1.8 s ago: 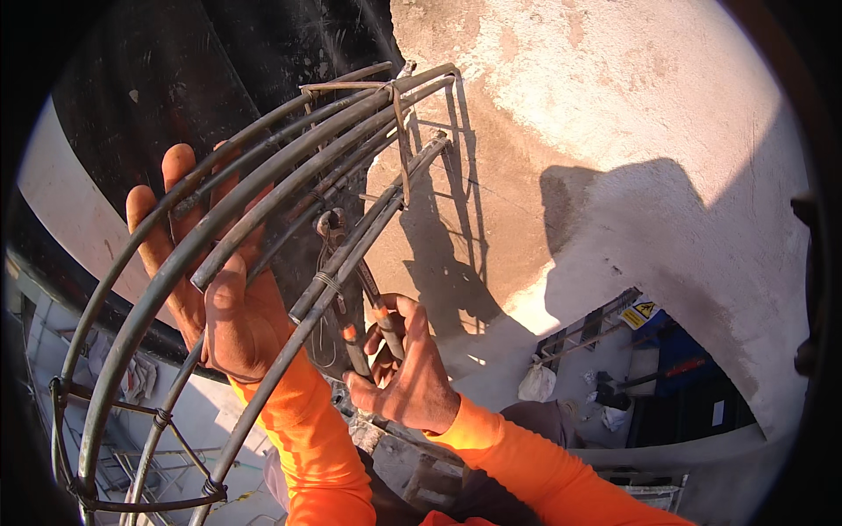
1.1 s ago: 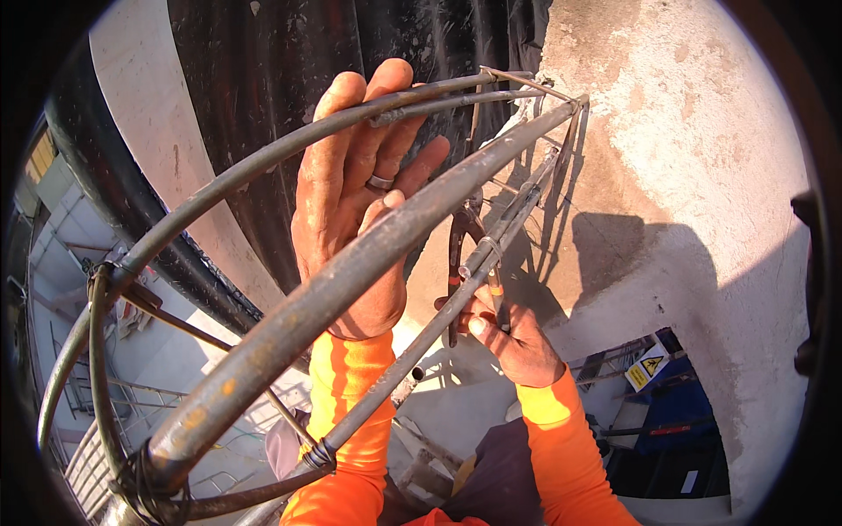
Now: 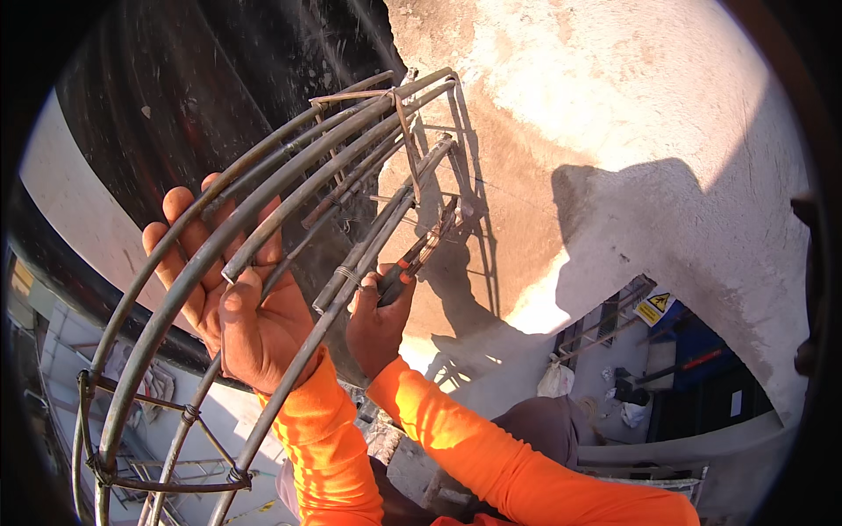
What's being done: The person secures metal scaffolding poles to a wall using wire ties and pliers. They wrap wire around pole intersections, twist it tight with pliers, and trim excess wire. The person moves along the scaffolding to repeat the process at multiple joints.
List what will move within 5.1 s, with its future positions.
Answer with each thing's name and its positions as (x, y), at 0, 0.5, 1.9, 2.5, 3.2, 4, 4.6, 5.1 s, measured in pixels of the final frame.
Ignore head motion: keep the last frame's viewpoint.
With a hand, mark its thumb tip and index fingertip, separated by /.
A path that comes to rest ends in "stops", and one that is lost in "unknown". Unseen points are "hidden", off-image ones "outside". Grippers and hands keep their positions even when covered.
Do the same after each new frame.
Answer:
steel end-cutting pliers with black and orange handles: (418, 252) (364, 230) (413, 245) (362, 210) (364, 226) (401, 304) (416, 286) (432, 311)
left hand: (243, 278)/(149, 227) (247, 278)/(152, 226) (252, 269)/(150, 212) (253, 266)/(154, 208) (248, 265)/(153, 206) (264, 262)/(165, 200) (222, 296)/(175, 189) (311, 231)/(248, 174)
right hand: (366, 277)/(377, 269) (325, 288)/(345, 268) (335, 271)/(364, 255) (334, 272)/(359, 250) (335, 276)/(365, 256) (412, 343)/(394, 315) (430, 335)/(417, 296) (433, 357)/(431, 319)

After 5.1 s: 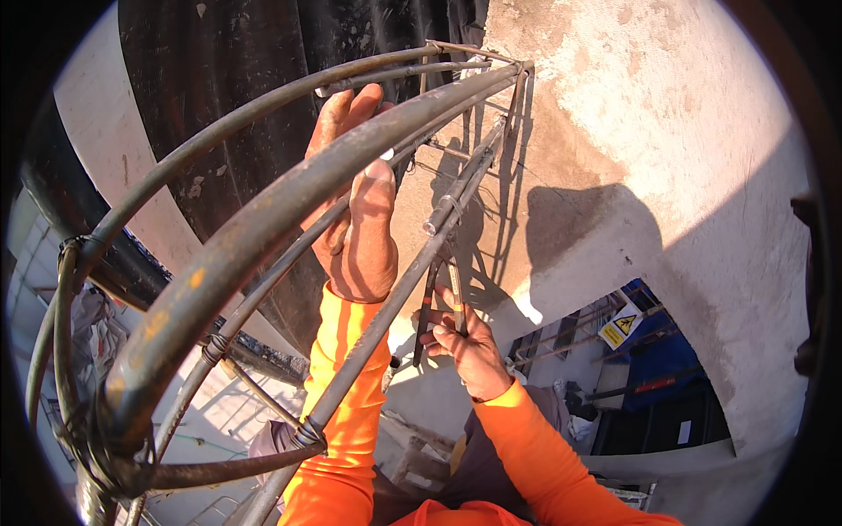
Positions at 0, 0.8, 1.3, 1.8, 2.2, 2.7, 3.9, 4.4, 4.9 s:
steel end-cutting pliers with black and orange handles: (441, 283) (464, 310) (449, 319) (447, 316) (447, 306) (423, 249) (449, 270) (487, 276) (464, 318)
left hand: (394, 160)/(329, 87) (407, 152)/(344, 62) (395, 172)/(344, 107) (406, 179)/(402, 153) (420, 190)/(417, 158) (465, 257)/(433, 214) (399, 222)/(377, 177) (404, 163)/(390, 148) (419, 158)/(404, 141)
right hand: (436, 329)/(437, 291) (458, 348)/(458, 307) (450, 354)/(442, 320) (450, 352)/(443, 319) (448, 348)/(444, 310) (431, 302)/(427, 273) (452, 313)/(445, 292) (478, 318)/(475, 300) (460, 339)/(453, 316)

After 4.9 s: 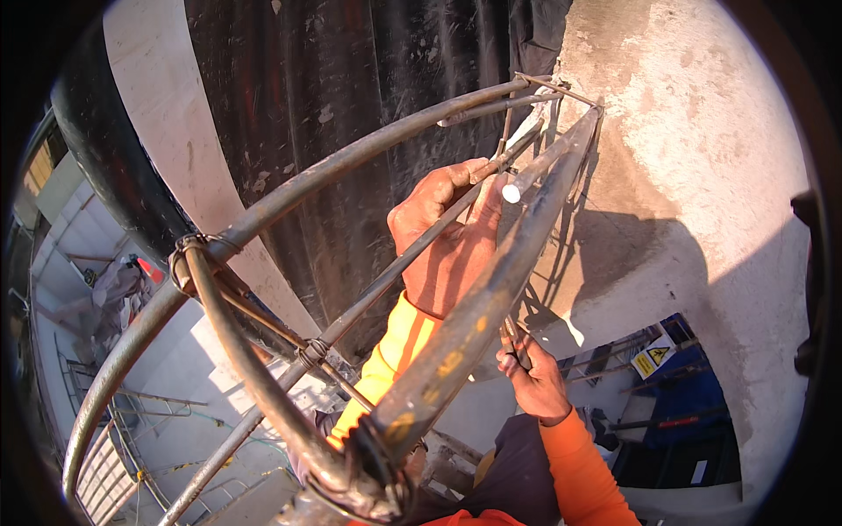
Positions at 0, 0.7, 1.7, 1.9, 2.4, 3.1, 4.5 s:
steel end-cutting pliers with black and orange handles: (514, 337) (516, 262) (516, 271) (524, 269) (529, 272) (531, 303) (521, 322)
left hand: (497, 183)/(483, 164) (523, 241)/(503, 207) (525, 233)/(523, 227) (523, 223)/(522, 236) (523, 226)/(535, 243) (502, 273)/(492, 267) (480, 383)/(485, 373)
right hand: (508, 356)/(504, 333) (514, 326)/(509, 291) (507, 311)/(491, 286) (495, 323)/(521, 263) (494, 341)/(493, 315) (489, 354)/(465, 330) (480, 368)/(479, 343)

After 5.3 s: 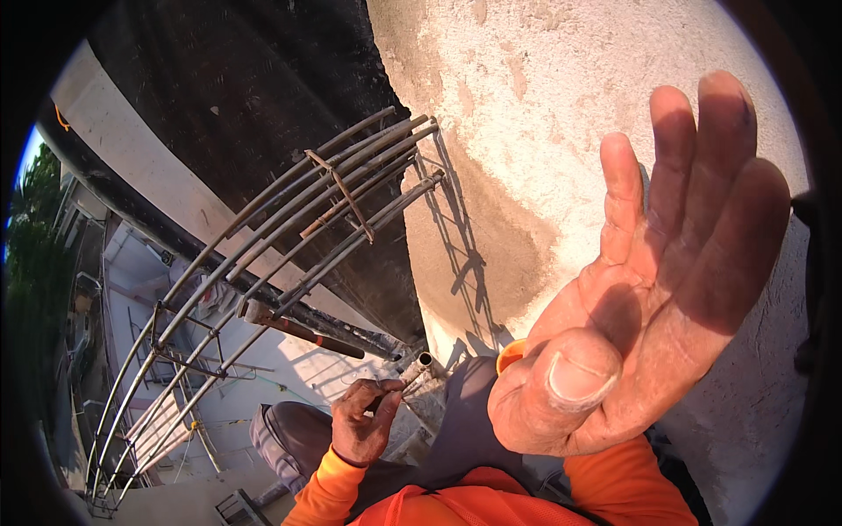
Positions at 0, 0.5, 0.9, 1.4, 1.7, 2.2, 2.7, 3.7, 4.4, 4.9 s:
short piece of thin tie wire: (384, 388) (363, 395) (353, 351) (333, 368) (343, 377) (344, 377) (385, 397) (435, 262) (449, 234) (408, 165)
left hand: (395, 397)/(395, 386) (378, 401)/(371, 388) (347, 363)/(340, 345) (343, 379)/(332, 359) (352, 388)/(341, 371) (347, 387)/(336, 365) (389, 405)/(390, 375) (351, 188)/(310, 177) (387, 144)/(370, 135) (398, 145)/(381, 157)
right hand: (534, 423)/(537, 410) (574, 302)/(553, 208) (368, 371)/(358, 379) (472, 401)/(505, 322) (494, 478)/(522, 400) (385, 394)/(371, 327) (412, 428)/(379, 428) (443, 275)/(432, 265) (454, 251)/(443, 248) (416, 185)/(407, 180)

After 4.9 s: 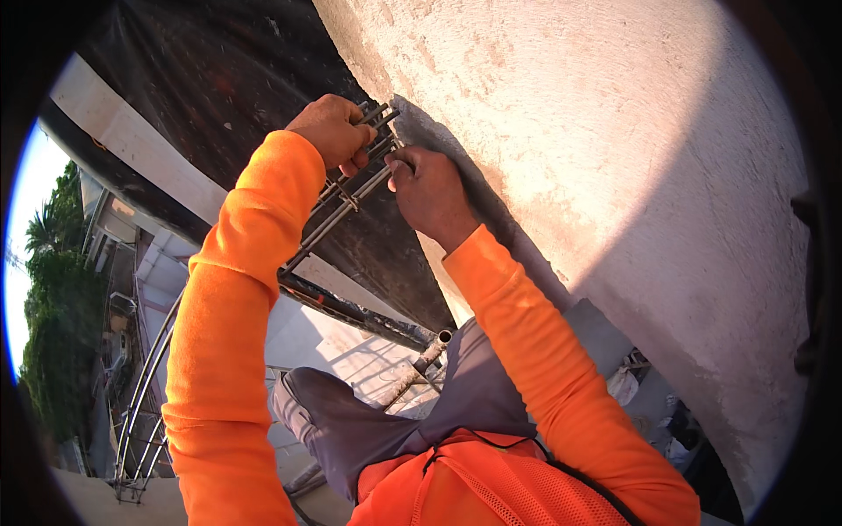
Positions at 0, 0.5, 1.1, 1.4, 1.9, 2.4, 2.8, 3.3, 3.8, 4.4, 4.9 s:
steel end-cutting pliers with black and orange handles: (316, 296) (316, 296) (316, 296) (316, 296) (316, 296) (316, 296) (316, 296) (316, 296) (315, 287) (357, 209) (450, 174)
short piece of thin tie wire: (388, 147) (385, 141) (381, 125) (386, 118) (381, 113) (386, 111) (388, 104) (385, 107) hidden hidden hidden
left hand: (375, 132)/(364, 144) (378, 127)/(373, 147) (362, 116)/(369, 108) (373, 139)/(382, 105) (377, 138)/(383, 104) (377, 101)/(367, 94) (391, 91)/(380, 86) (379, 58)/(382, 74) (233, 118)/(245, 108) (368, 284)/(335, 191) (437, 121)/(463, 139)
right hand: (396, 163)/(390, 160) (394, 156)/(384, 157) (386, 144)/(375, 149) (389, 122)/(377, 143) (390, 108)/(378, 137) (384, 122)/(382, 129) (372, 115)/(385, 140) (386, 99)/(369, 132) (323, 322)/(336, 298) (372, 271)/(384, 259) (472, 149)/(476, 127)

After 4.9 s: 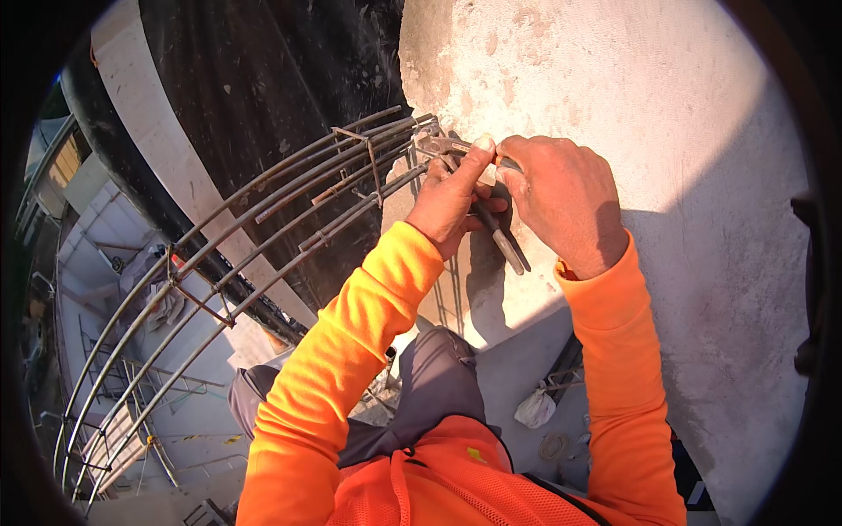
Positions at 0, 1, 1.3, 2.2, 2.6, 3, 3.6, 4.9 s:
steel end-cutting pliers with black and orange handles: (476, 191) (444, 195) (442, 196) (431, 205) (440, 202) (420, 209) (414, 210) (444, 211)
left hand: (485, 143)/(486, 163) (334, 171)/(313, 160) (348, 160)/(317, 162) (378, 183)/(315, 130) (375, 184)/(315, 130) (378, 187)/(314, 129) (363, 179)/(322, 117) (447, 169)/(460, 179)
right hand: (514, 175)/(519, 158) (453, 252)/(457, 199) (453, 247)/(461, 202) (423, 241)/(428, 253) (432, 265)/(444, 220) (422, 265)/(403, 229) (429, 241)/(395, 235) (460, 255)/(441, 257)

